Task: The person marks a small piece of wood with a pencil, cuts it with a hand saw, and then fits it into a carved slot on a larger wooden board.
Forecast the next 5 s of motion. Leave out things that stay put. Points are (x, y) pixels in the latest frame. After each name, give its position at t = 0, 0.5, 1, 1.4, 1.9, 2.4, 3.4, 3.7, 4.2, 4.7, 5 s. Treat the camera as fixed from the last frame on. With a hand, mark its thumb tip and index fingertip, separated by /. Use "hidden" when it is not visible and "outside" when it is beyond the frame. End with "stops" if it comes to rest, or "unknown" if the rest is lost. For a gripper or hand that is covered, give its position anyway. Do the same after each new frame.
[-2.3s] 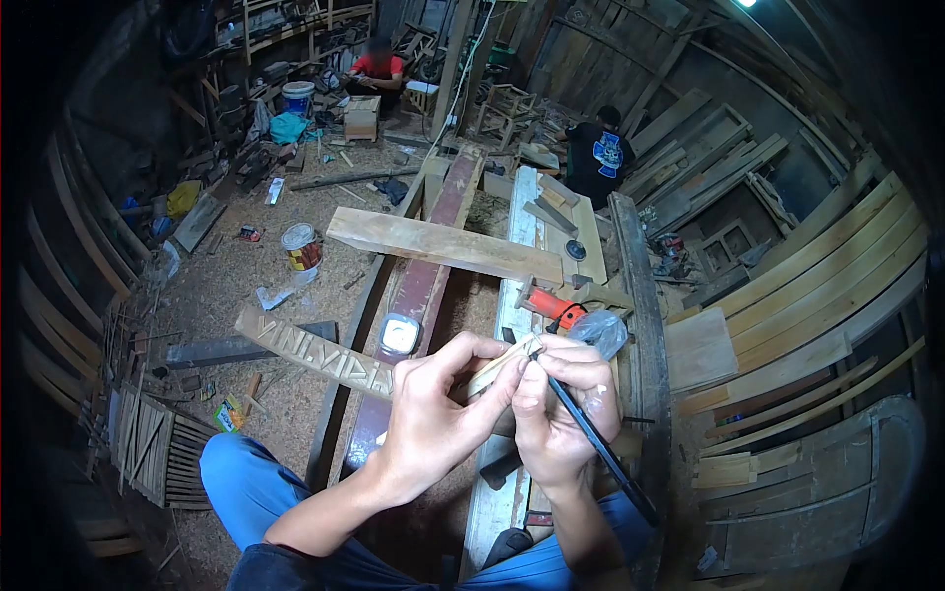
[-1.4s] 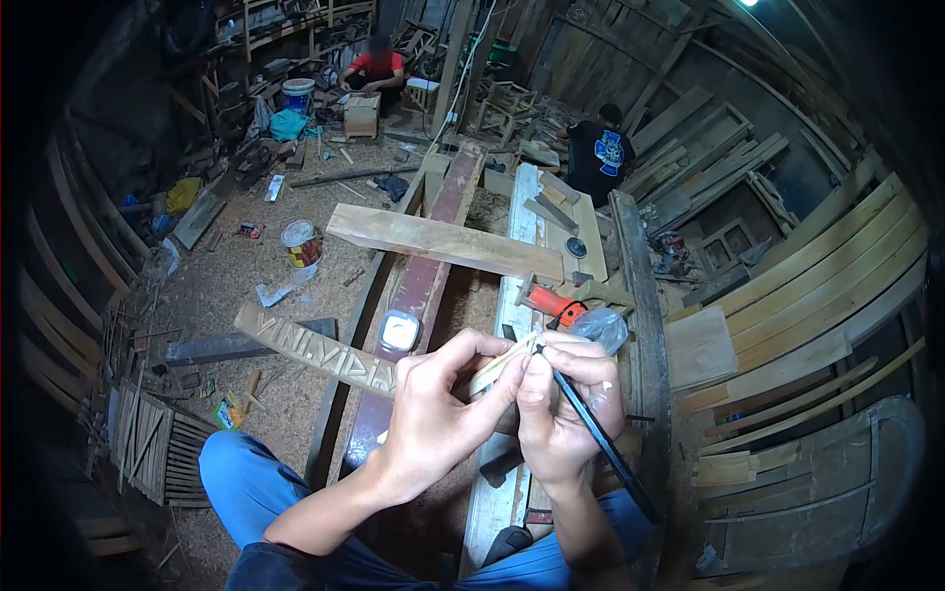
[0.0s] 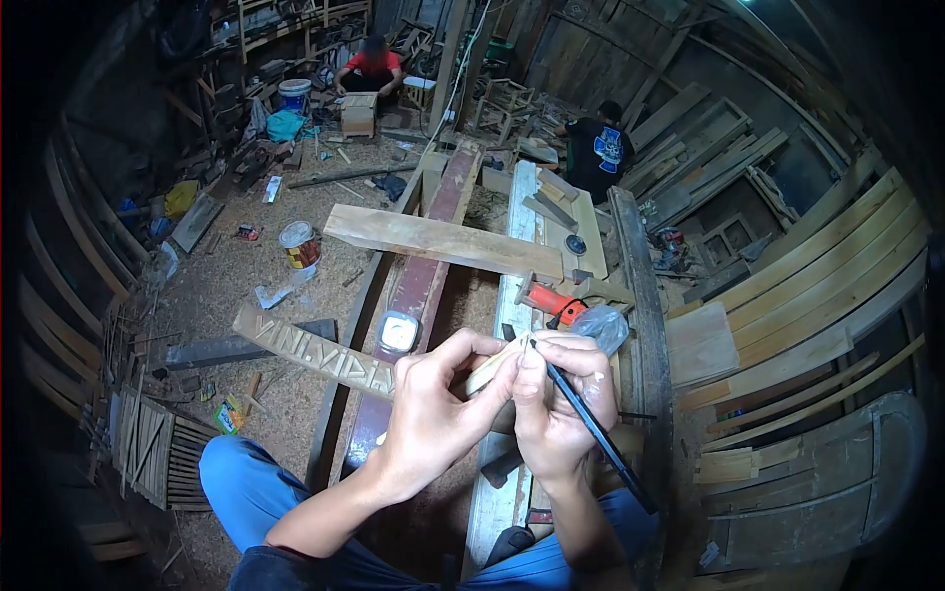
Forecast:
black pencil: (594, 428) (596, 430) (590, 427) (594, 412) (513, 346) (507, 404) (498, 410) stops
small pale piece of wood: (496, 363) (497, 363) (494, 358) (488, 345) (432, 343) (464, 431) (471, 415) (471, 413) (474, 414) (475, 416) (461, 412)
left hand: (515, 362)/(498, 348) (515, 362)/(499, 348) (509, 356)/(495, 344) (499, 342)/(490, 335) (428, 345)/(432, 349) (459, 432)/(460, 434) (469, 416)/(470, 417) (468, 414)/(469, 415) (472, 416)/(473, 416) (474, 419)/(476, 419) (459, 415)/(460, 416)
right hand: (520, 357)/(542, 347) (519, 359)/(544, 347) (509, 358)/(537, 350) (514, 350)/(535, 343) (498, 380)/(506, 385) (496, 428)/(508, 418) (492, 429)/(501, 424) (492, 427)/(503, 422) (520, 417)/(536, 413) (519, 421)/(542, 403) (526, 406)/(540, 396)

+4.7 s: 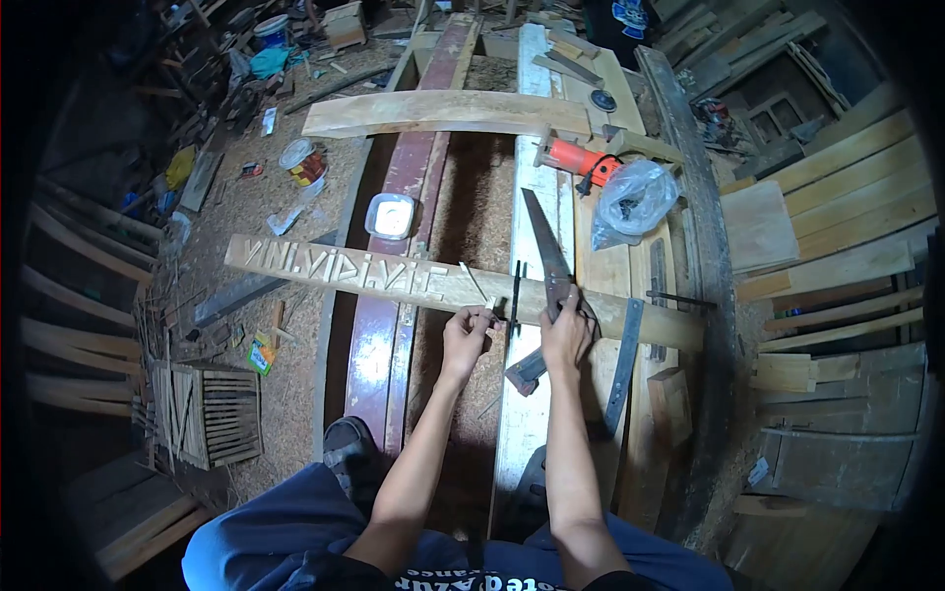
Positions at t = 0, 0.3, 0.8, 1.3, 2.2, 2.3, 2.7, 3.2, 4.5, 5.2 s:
small pale piece of wood: (489, 306) (466, 302) (337, 354) (340, 379) hidden hidden hidden hidden (343, 378) (343, 378)
hand saw with brown handle: (554, 266) (563, 254) (348, 327) (366, 372) (351, 390) (349, 389) (351, 389) (353, 387) (346, 385) (355, 390)
left hand: (487, 310)/(490, 309) (463, 306)/(467, 307) (339, 357)/(342, 357) (341, 383)/(334, 376) (347, 391)/(341, 385) stops
right hand: (547, 308)/(575, 284) (548, 288)/(568, 272) (367, 375)/(375, 344) (374, 401)/(376, 378) (372, 426)/(365, 400) (372, 426)/(364, 400) (374, 425)/(370, 401) stops

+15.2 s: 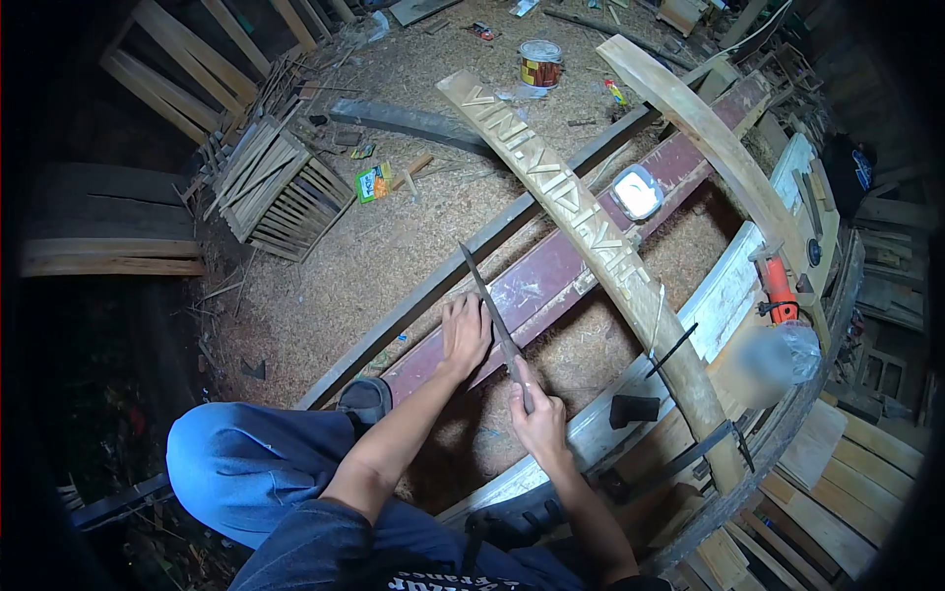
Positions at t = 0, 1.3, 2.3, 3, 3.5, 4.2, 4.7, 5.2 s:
hand saw with brown handle: (501, 327) (482, 288) (494, 310) (495, 312) (490, 306) (505, 330) (500, 320) (490, 307)
right hand: (515, 385)/(519, 353) (507, 353)/(509, 323) (509, 363)/(511, 332) (506, 364)/(511, 332) (506, 363)/(508, 332) (523, 389)/(525, 357) (514, 368)/(517, 338) (509, 364)/(512, 334)

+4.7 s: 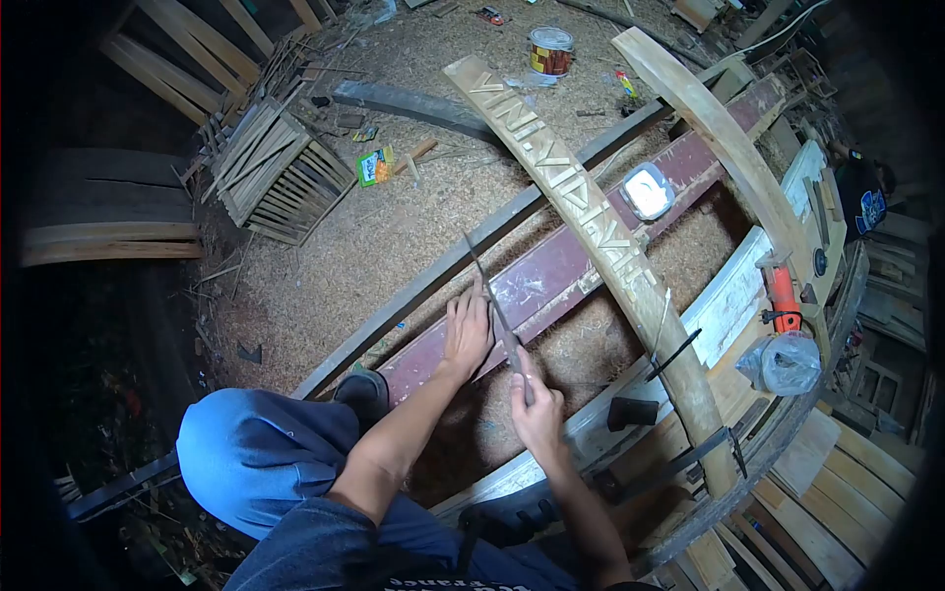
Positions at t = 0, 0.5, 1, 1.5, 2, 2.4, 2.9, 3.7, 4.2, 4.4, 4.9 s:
hand saw with brown handle: (502, 319) (492, 305) (495, 310) (493, 309) (484, 289) (492, 308) (486, 290) (502, 319) (488, 297) (496, 312) (490, 303)

